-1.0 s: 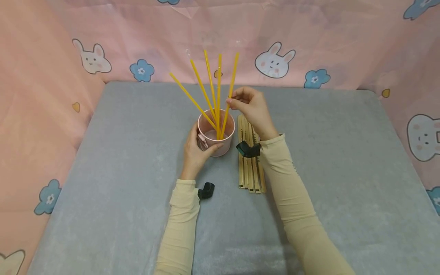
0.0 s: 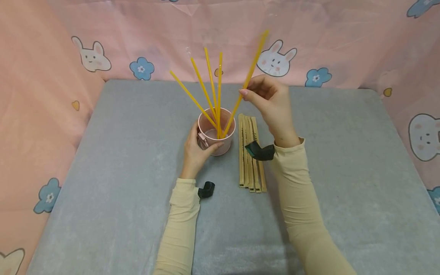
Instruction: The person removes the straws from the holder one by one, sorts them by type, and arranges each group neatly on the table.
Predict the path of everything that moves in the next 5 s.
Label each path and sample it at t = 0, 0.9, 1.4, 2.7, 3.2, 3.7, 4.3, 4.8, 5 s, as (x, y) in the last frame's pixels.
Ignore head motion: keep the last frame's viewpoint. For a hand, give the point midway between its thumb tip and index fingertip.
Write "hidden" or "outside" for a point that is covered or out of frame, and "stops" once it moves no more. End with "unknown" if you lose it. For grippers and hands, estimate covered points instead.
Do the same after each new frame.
yellow straw in clear wrapper: (244, 89) (269, 82) (281, 88) (282, 126) (276, 133) (270, 140) (266, 147) (265, 152) (265, 152)
right hand: (248, 91) (272, 85) (281, 93) (286, 125) (281, 126) (274, 131) (270, 137) (268, 142) (268, 142)

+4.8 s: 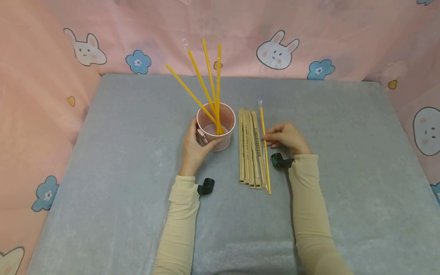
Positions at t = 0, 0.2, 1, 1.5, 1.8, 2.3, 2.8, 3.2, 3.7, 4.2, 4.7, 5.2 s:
right hand: (269, 137) (269, 137) (269, 137) (269, 138) (268, 138) (267, 138) (265, 138) (265, 138) (268, 134) (263, 119) (241, 101) (225, 99)

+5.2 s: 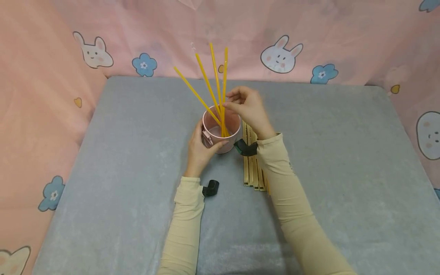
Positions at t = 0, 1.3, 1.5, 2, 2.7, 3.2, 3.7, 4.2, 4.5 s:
yellow straw in clear wrapper: (224, 92) (229, 93) (236, 96) (255, 99) (279, 96) (292, 94) (303, 94) (312, 94) (316, 94)
right hand: (231, 102) (232, 106) (237, 109) (252, 111) (274, 101) (287, 99) (295, 97) (304, 97) (308, 97)

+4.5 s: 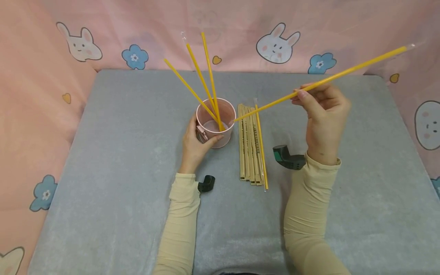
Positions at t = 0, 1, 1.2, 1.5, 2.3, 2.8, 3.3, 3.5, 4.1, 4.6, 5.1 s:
yellow straw in clear wrapper: (313, 86) (310, 91) (306, 99) (294, 116) (274, 137) (270, 141) (269, 142) stops
right hand: (305, 90) (306, 98) (304, 107) (297, 118) (277, 130) (273, 135) (272, 137) (272, 137) stops

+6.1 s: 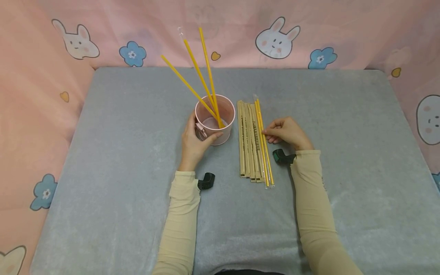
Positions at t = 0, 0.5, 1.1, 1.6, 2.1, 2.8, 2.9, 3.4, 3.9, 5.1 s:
right hand: (269, 133) (269, 133) (270, 133) (270, 132) (273, 124) (253, 106) (250, 101) (229, 89) (221, 86) (222, 90)

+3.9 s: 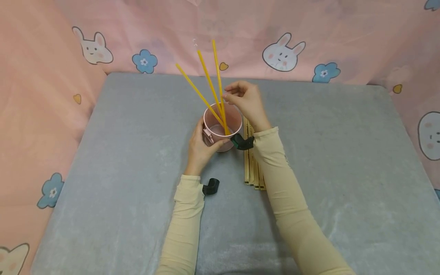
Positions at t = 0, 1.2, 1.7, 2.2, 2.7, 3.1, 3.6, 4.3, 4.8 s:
yellow straw in clear wrapper: (220, 87) (227, 87) (231, 86) (242, 88) (253, 91) (260, 91) (266, 92) (283, 91) (288, 90)
right hand: (230, 94) (231, 98) (234, 98) (241, 103) (248, 107) (254, 106) (258, 105) (271, 102) (275, 101)

